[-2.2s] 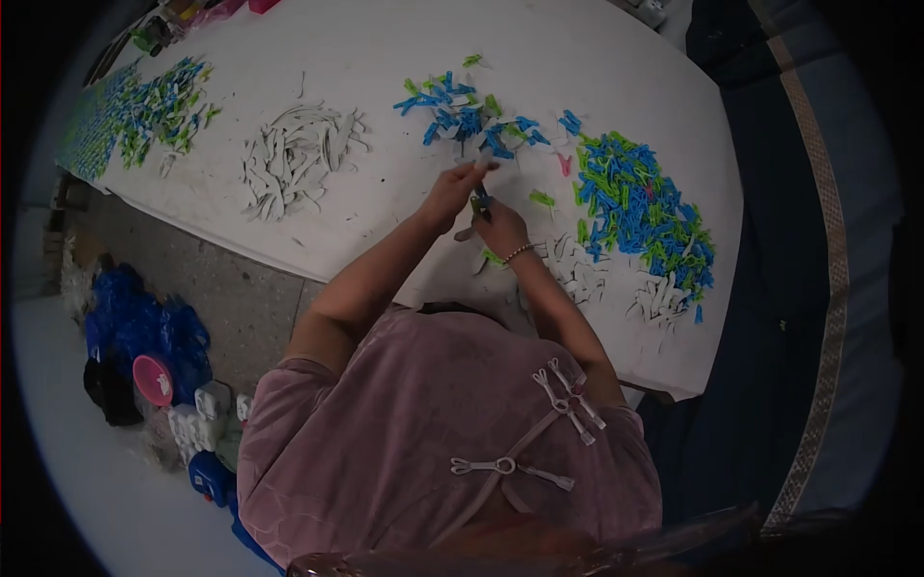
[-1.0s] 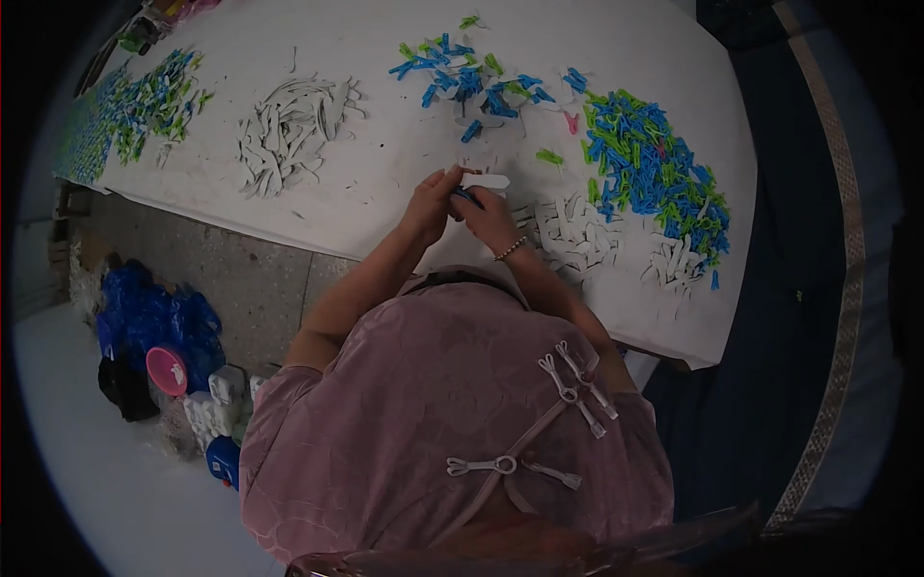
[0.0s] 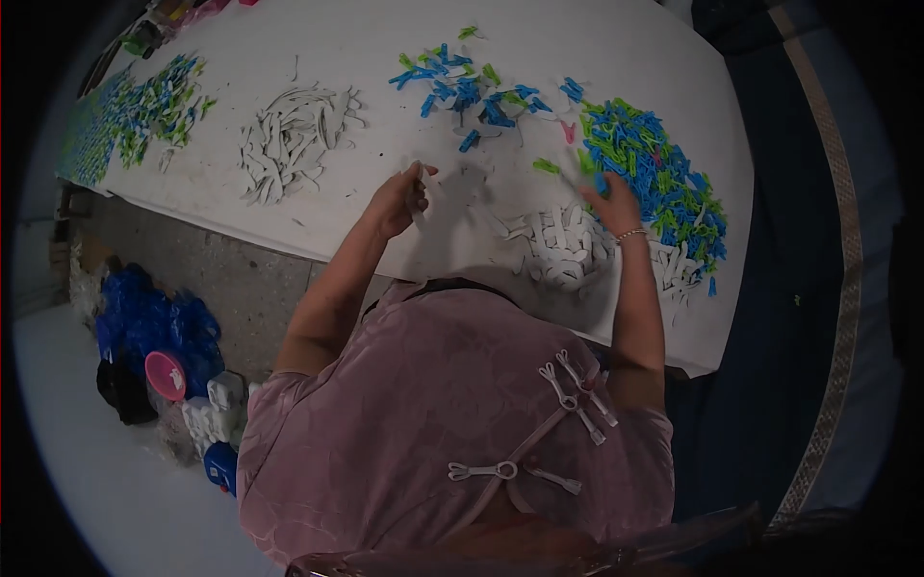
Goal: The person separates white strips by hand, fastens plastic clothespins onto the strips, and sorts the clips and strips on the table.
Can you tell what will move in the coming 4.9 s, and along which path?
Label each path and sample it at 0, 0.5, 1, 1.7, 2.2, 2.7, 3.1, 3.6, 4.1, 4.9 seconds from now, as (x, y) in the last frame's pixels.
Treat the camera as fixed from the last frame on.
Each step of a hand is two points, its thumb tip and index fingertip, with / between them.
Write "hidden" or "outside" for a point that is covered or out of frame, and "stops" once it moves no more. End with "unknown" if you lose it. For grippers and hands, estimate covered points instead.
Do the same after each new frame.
white strip: (422, 199) (431, 206) (419, 232) (433, 233) (438, 239) (445, 242) (439, 239) (444, 246) (462, 250) (440, 211)
white strip: hidden (465, 204) (460, 200) (467, 226) (494, 230) (489, 234) (467, 224) (475, 235) (493, 239) (469, 231)
left hand: (414, 164)/(429, 175) (421, 171)/(452, 177) (412, 194)/(427, 199) (453, 221)/(460, 213) (428, 195)/(459, 189) (432, 196)/(452, 197) (435, 205)/(462, 206) (435, 213)/(467, 216) (460, 226)/(494, 227) (448, 212)/(476, 212)
right hand: (587, 186)/(601, 174) (462, 206)/(459, 206) (471, 216)/(461, 210) (479, 239)/(474, 234) (486, 238)/(483, 231) (463, 246)/(469, 237) (469, 247)/(466, 248) (482, 241)/(474, 245) (480, 245)/(477, 250) (492, 231)/(486, 230)

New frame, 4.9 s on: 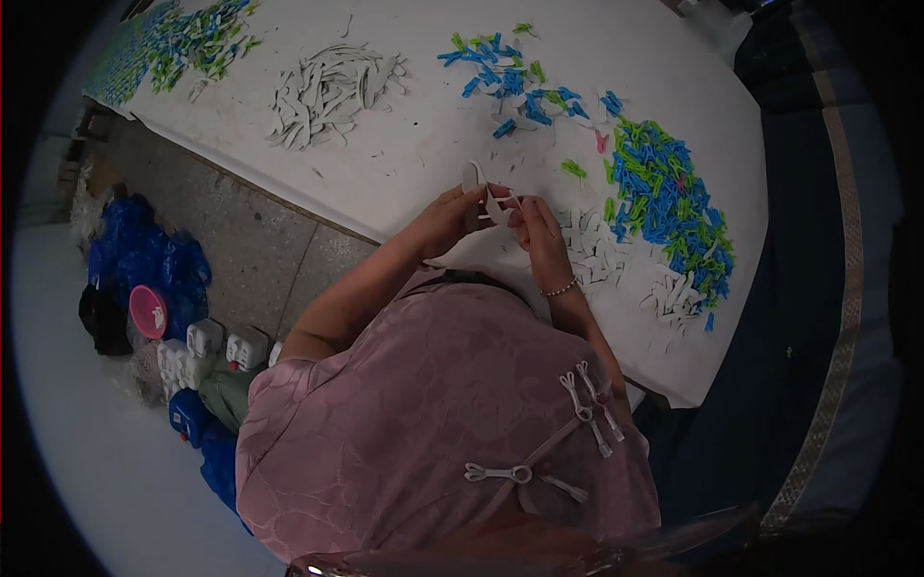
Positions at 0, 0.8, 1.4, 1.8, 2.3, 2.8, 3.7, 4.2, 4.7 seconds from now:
white strip: (471, 180) (485, 204) (489, 219) (497, 197) (486, 189) (476, 184) hidden hidden hidden
white strip: (495, 206) (498, 222) (493, 238) (500, 203) (490, 193) (479, 188) hidden hidden hidden
blue clothespin: (504, 128) (504, 128) (504, 128) (504, 128) (504, 128) (504, 128) (504, 128) (504, 128) (479, 128)
blue clothespin: hidden hidden hidden hidden hidden hidden hidden (536, 94) (506, 75)
left hand: (480, 183)/(506, 190) (495, 204)/(508, 215) (502, 229)/(508, 239) (476, 210)/(488, 204) (471, 188)/(473, 184) (457, 182)/(463, 177) (285, 76)/(274, 73) (388, 83)/(390, 74) (464, 57)/(478, 73)
right hand: (517, 211)/(511, 210) (519, 204)/(512, 204) (501, 207)/(501, 208) (527, 194)/(527, 194) (516, 204)/(518, 204) (501, 204)/(504, 202) (515, 120)/(530, 109) (523, 112)/(540, 101) (492, 103)/(485, 101)

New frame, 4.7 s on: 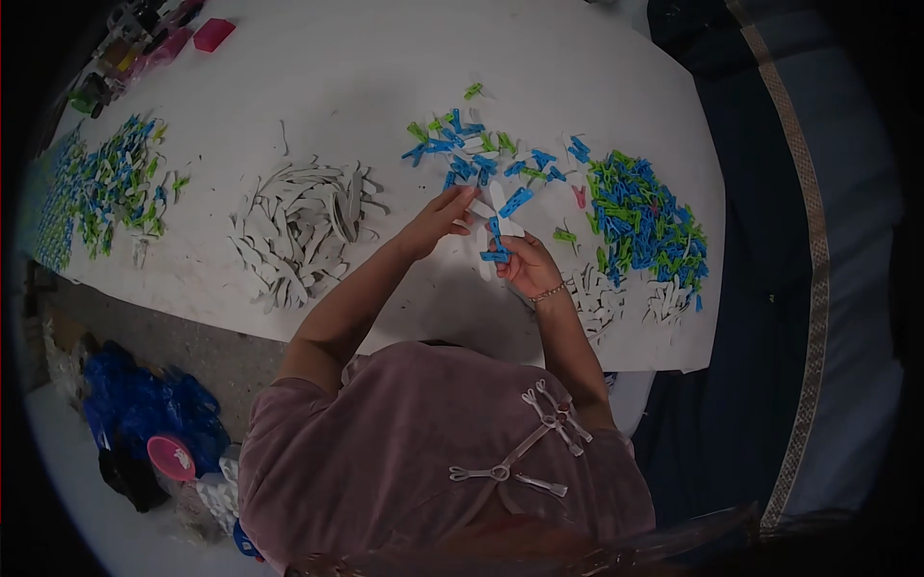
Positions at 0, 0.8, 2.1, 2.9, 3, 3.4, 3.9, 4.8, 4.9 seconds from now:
blue clothespin: (494, 255) (492, 300) hidden hidden hidden hidden hidden hidden hidden
blue clothespin: (514, 202) (462, 249) (517, 251) stops
white strip: (484, 248) (437, 307) (423, 347) (449, 349) (453, 348) (459, 340) (447, 355) (456, 307) (455, 313)
white strips: (500, 216) (458, 274) (427, 297) (476, 329) (481, 333) (485, 313) (484, 323) (499, 309) (500, 310)
left hand: (465, 190)/(476, 195) (451, 259)/(446, 264) (433, 311)/(435, 309) (468, 308)/(469, 309) (473, 310)/(471, 311) (473, 302)/(472, 307) (460, 313)/(467, 306) (440, 305)/(445, 293) (436, 306)/(439, 294)
right hand: (508, 237)/(496, 231) (492, 267)/(483, 279) (537, 256)/(532, 245) (483, 318)/(477, 317) (487, 322)/(479, 320) (490, 322)/(489, 316) (499, 323)/(487, 324) (506, 320)/(493, 314) (509, 318)/(496, 313)

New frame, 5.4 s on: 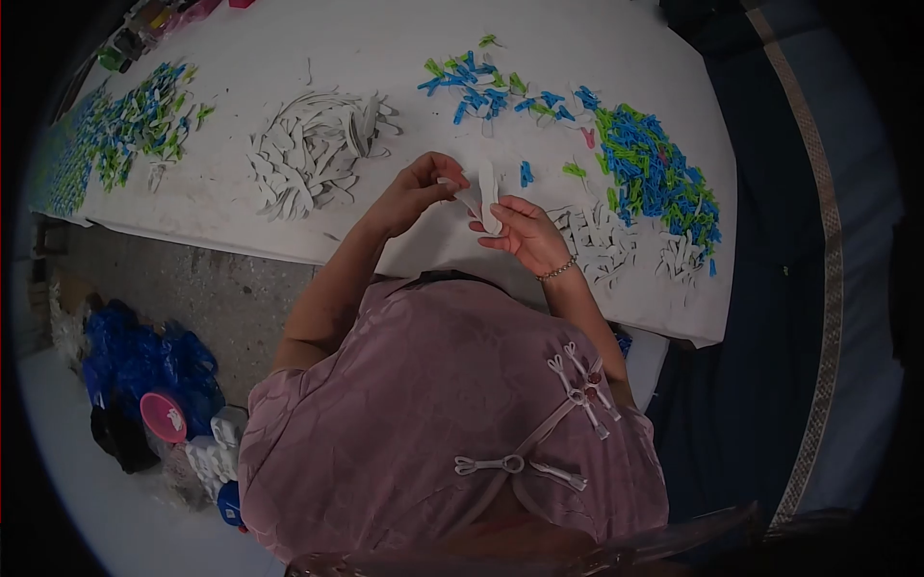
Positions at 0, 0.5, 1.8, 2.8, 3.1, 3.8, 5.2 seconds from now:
white strip: (466, 199) (477, 192) (353, 134) hidden hidden hidden hidden
white strips: (489, 198) (494, 194) (357, 134) hidden hidden hidden hidden
blue clothespin: hidden hidden (499, 97) (488, 113) (510, 125) (486, 179) (511, 237)
white strip: hidden hidden hidden hidden (503, 142) (470, 168) (477, 197)
left hand: (456, 185)/(459, 177) (470, 189)/(477, 186) (347, 122)/(346, 122) (437, 156)/(434, 144) (458, 122)/(464, 126) (477, 171)/(462, 180) (459, 208)/(462, 210)
right hand: (499, 208)/(488, 203) (498, 205)/(490, 196) (499, 190)/(492, 193) (488, 110)/(492, 106) (520, 130)/(506, 129) (490, 158)/(485, 164) (499, 193)/(489, 185)

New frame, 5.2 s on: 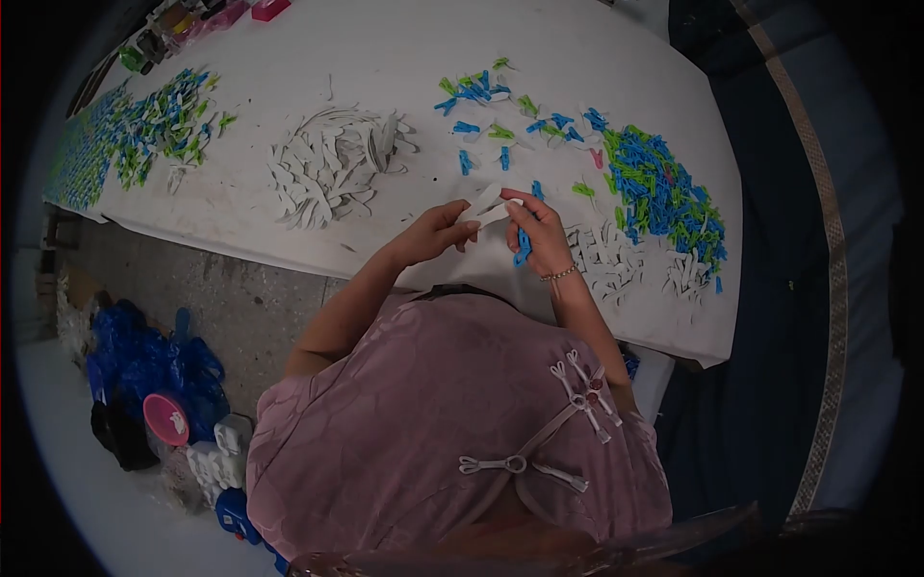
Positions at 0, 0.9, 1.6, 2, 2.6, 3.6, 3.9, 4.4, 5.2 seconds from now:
blue clothespin: (537, 190) (537, 190) (537, 190) (537, 190) (536, 189) (505, 183) (501, 184) (495, 186) (488, 168)
blue clothespin: (523, 248) (522, 248) (518, 248) (508, 252) hidden (518, 198) (511, 198) (501, 198) (490, 185)
white strip: (491, 211) (474, 202) (473, 198) (469, 199) hidden hidden hidden hidden hidden
blue clothespin: (465, 162) (465, 162) (465, 162) (465, 162) (465, 162) (462, 180) (464, 179) (471, 201) (465, 206)
bunch of white strips: hidden hidden hidden hidden hidden (447, 146) (454, 140) (464, 134) (482, 125)
left hand: (474, 220)/(476, 223) (450, 201)/(449, 200) (450, 197)/(453, 178) (456, 192)/(458, 182) (314, 142)/(330, 138) (447, 140)/(434, 149) (463, 145)/(442, 155) (473, 114)/(465, 110) (493, 136)/(487, 135)
right hand: (512, 206)/(502, 199) (507, 210)/(501, 206) (503, 213)/(498, 205) (491, 221)/(491, 218) (534, 198)/(541, 194) (501, 175)/(503, 182) (459, 158)/(473, 167) (476, 181)/(480, 182) (477, 156)/(474, 161)

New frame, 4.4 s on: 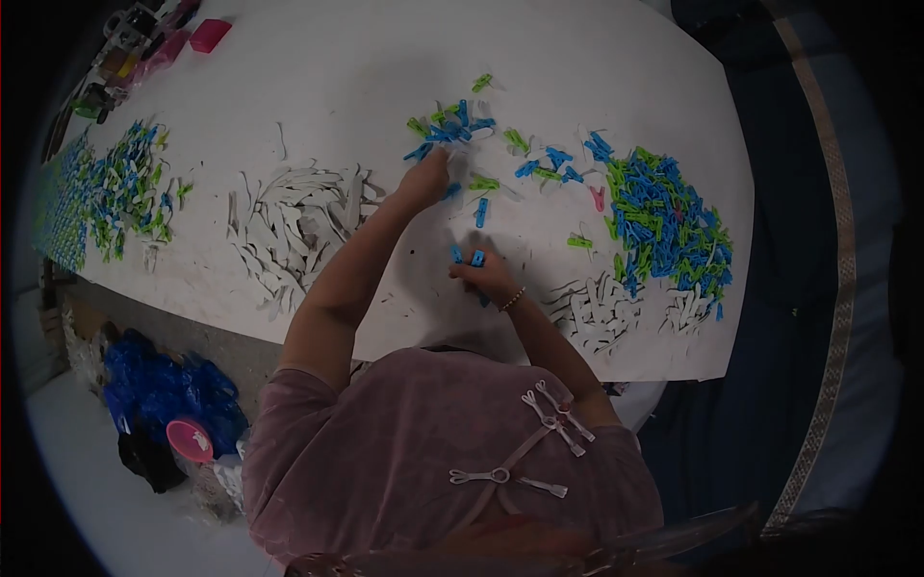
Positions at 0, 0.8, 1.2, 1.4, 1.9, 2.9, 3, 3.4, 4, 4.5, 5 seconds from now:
blue clothespin: (478, 260) (477, 238) (521, 242) (516, 240) (531, 255) (524, 246) (528, 242) (618, 226) hidden hidden hidden
blue clothespin: (482, 294) (467, 279) (498, 279) (498, 281) (507, 288) (496, 280) (502, 277) hidden hidden hidden hidden
blue clothespin: (456, 254) (458, 260) (493, 257) (485, 256) hidden hidden hidden hidden hidden hidden hidden
blue clothespin: (481, 212) (481, 212) (480, 217) (478, 232) (490, 248) hidden hidden hidden hidden hidden hidden
green clothespin: (484, 183) (484, 183) (484, 183) (484, 183) (486, 200) (489, 233) (493, 229) hidden hidden hidden hidden
bunch of white strips: (439, 198) (459, 191) (501, 183) (506, 191) (513, 168) (498, 197) (500, 202) (458, 177) (465, 199) (497, 200) (506, 259)
bunch of clothespins on white strips: (550, 166) (550, 166) (550, 166) (550, 166) (550, 166) (550, 166) (550, 166) (550, 166) (547, 162) (505, 247) (499, 274)
left hand: (448, 171)/(440, 164) (472, 208)/(467, 202) (509, 190)/(519, 192) (513, 204)/(522, 212) (516, 191)/(516, 178) (493, 212)/(489, 197) (504, 226)/(491, 220) (478, 181)/(474, 192) (484, 210)/(471, 218) (513, 208)/(510, 206) (525, 263)/(510, 254)
right hand: (455, 268)/(460, 264) (455, 236)/(453, 239) (496, 236)/(487, 231) (487, 239)/(483, 235) (498, 257)/(500, 256) (494, 243)/(489, 241) (499, 240)/(492, 237) (601, 229)/(605, 224) (548, 169)/(564, 150) (511, 217)/(504, 219) (508, 236)/(504, 236)

